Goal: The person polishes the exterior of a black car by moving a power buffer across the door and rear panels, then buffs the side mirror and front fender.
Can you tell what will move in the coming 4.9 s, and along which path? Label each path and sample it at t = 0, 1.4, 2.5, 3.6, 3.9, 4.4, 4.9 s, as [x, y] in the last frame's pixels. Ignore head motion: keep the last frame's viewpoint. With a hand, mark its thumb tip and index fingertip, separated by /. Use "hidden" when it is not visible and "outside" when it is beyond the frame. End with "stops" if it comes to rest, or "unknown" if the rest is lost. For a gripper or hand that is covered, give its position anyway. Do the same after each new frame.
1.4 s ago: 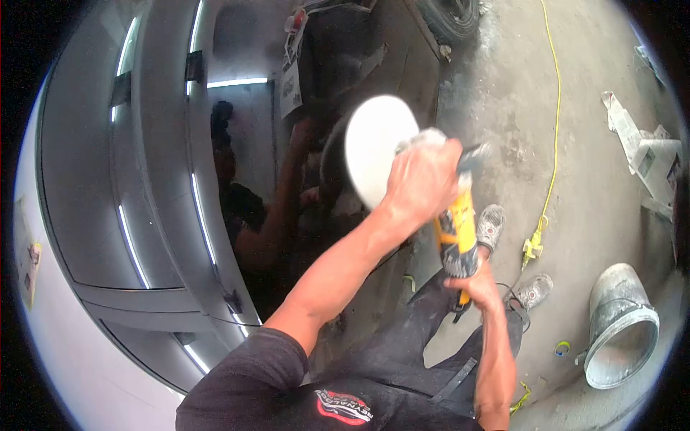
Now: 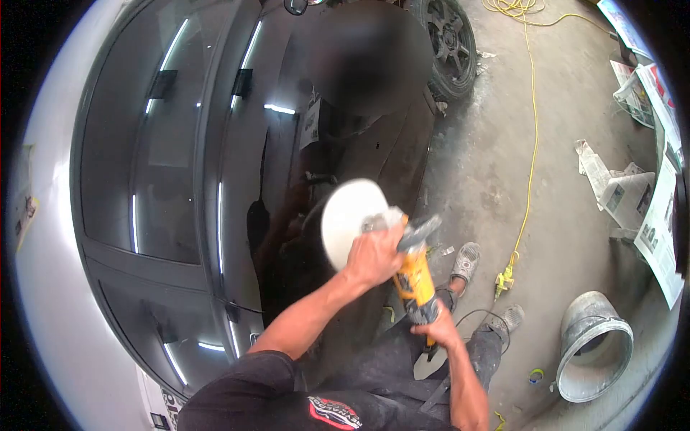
yellow power buffer with white pad: [401, 250] [404, 8] outside [390, 12] [411, 34] outside outside
left hand: [397, 248]/[400, 230] outside outside outside outside outside outside
right hand: [410, 330]/[421, 303] [436, 94]/[447, 81] [440, 58]/[448, 50] [422, 85]/[435, 78] [456, 113]/[464, 106] [480, 54]/[482, 51] [482, 40]/[483, 41]

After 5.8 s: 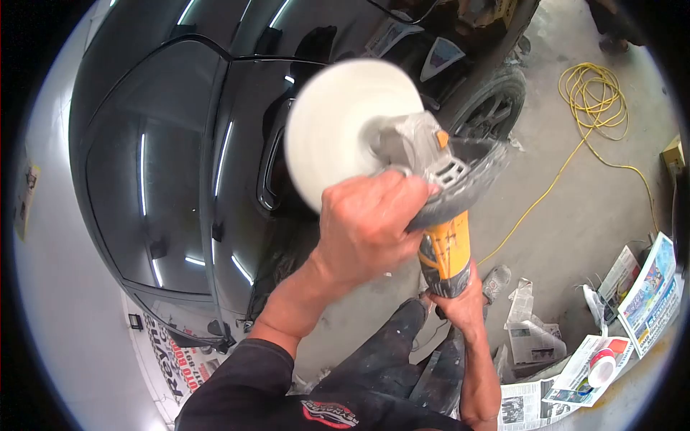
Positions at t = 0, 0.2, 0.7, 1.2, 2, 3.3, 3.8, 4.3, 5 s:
yellow power buffer with white pad: [431, 178] [458, 142] [459, 188] [532, 125] [521, 159] [456, 205] [419, 245] [424, 195] [397, 195]
left hand: [423, 205]/[422, 194] [463, 144]/[449, 140] [461, 202]/[454, 199] [553, 95]/[551, 88] [551, 138]/[553, 136] [477, 216]/[475, 212] [423, 264]/[420, 258] [409, 237]/[409, 228] [362, 260]/[360, 243]
right hand: [428, 292]/[452, 260] [446, 265]/[471, 234] [446, 295]/[467, 263] [502, 219]/[516, 204] [484, 240]/[494, 226] [430, 287]/[446, 264] [407, 315]/[427, 290] [433, 288]/[454, 262] [411, 294]/[440, 264]

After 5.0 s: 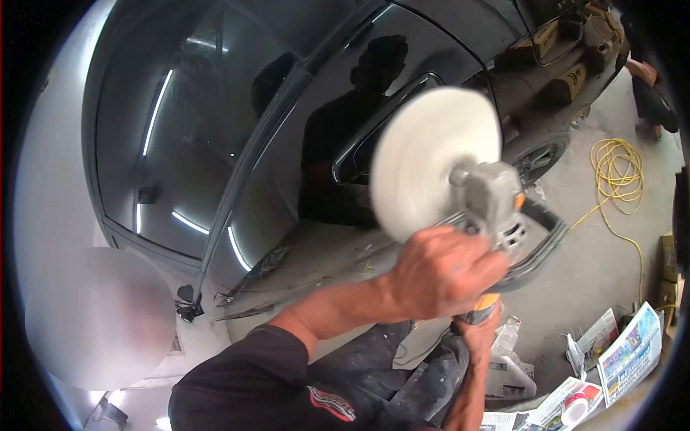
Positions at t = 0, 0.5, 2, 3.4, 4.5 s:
yellow power buffer with white pad: [487, 215] [405, 267] [233, 330] [239, 412] [237, 361]
left hand: [479, 275]/[495, 259] [345, 331]/[352, 320] [203, 344]/[204, 346] [216, 422]/[219, 424] [219, 367]/[219, 369]
right hand: [453, 312]/[484, 288] [408, 355]/[447, 333] [304, 389]/[315, 348] [287, 419]/[281, 390] [242, 371]/[249, 352]

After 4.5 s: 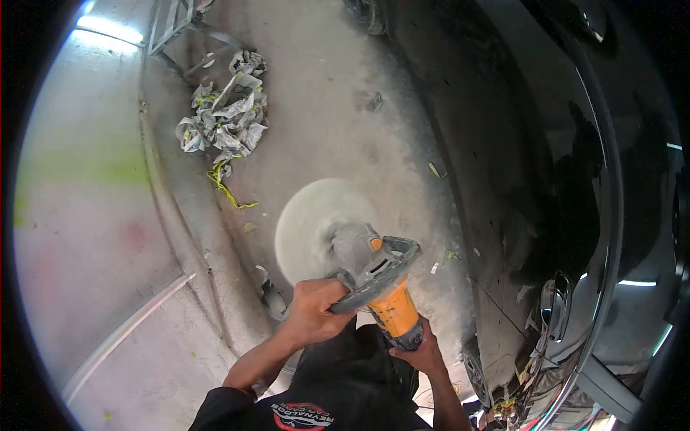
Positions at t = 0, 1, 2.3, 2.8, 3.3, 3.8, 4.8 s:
yellow power buffer with white pad: [370, 269] [403, 258] [395, 212] [385, 194] [348, 122] outside [193, 149]
left hand: [362, 305]/[347, 301] [349, 355]/[301, 335] [304, 191]/[296, 180] [290, 185]/[280, 173] [269, 113]/[261, 105] [247, 5]/[244, 4] unknown
right hand: [389, 352]/[413, 314] [376, 372]/[427, 326] [357, 401]/[435, 388] [339, 384]/[413, 373] [315, 308]/[387, 289] [287, 180]/[363, 120] [219, 312]/[308, 329]

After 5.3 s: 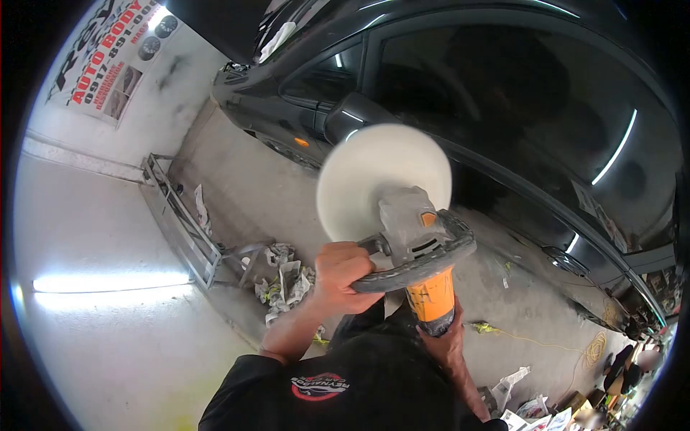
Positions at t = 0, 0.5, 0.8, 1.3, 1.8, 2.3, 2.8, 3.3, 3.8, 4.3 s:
yellow power buffer with white pad: [415, 239] [390, 244] [421, 258] [436, 240] [450, 240] [424, 238] [374, 225] [326, 221] [376, 295] [486, 367]
left hand: [389, 279]/[364, 277] [366, 287]/[345, 288] [402, 290]/[386, 291] [405, 264]/[392, 267] [416, 270]/[404, 271] [396, 265]/[380, 266] [333, 246]/[322, 241] [282, 239]/[266, 237] [336, 325]/[318, 321] [479, 382]/[474, 377]
right hand: [416, 327]/[455, 292] [422, 321]/[451, 282] [445, 332]/[472, 294] [473, 322]/[494, 283] [485, 328]/[508, 290] [460, 321]/[483, 286] [404, 314]/[430, 282] [360, 312]/[390, 279] [391, 360]/[423, 331] [441, 412]/[475, 396]

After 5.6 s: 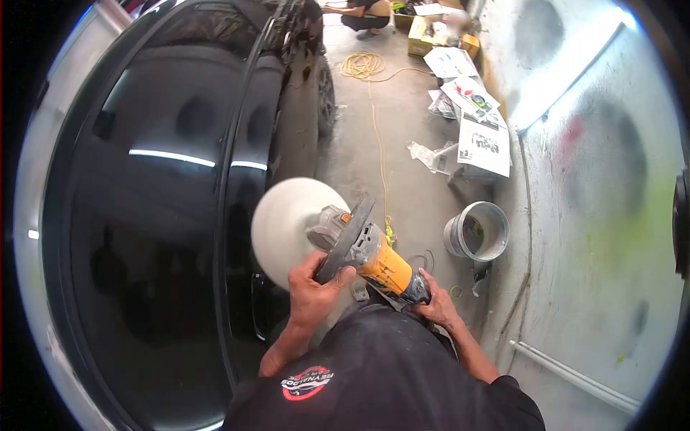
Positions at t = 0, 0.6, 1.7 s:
yellow power buffer with white pad: [354, 246] [372, 130] [425, 24]
left hand: [353, 271]/[341, 267] [384, 107]/[375, 109] [429, 28]/[428, 28]
right hand: [411, 307]/[421, 271] [422, 196]/[424, 186] [438, 211]/[439, 219]

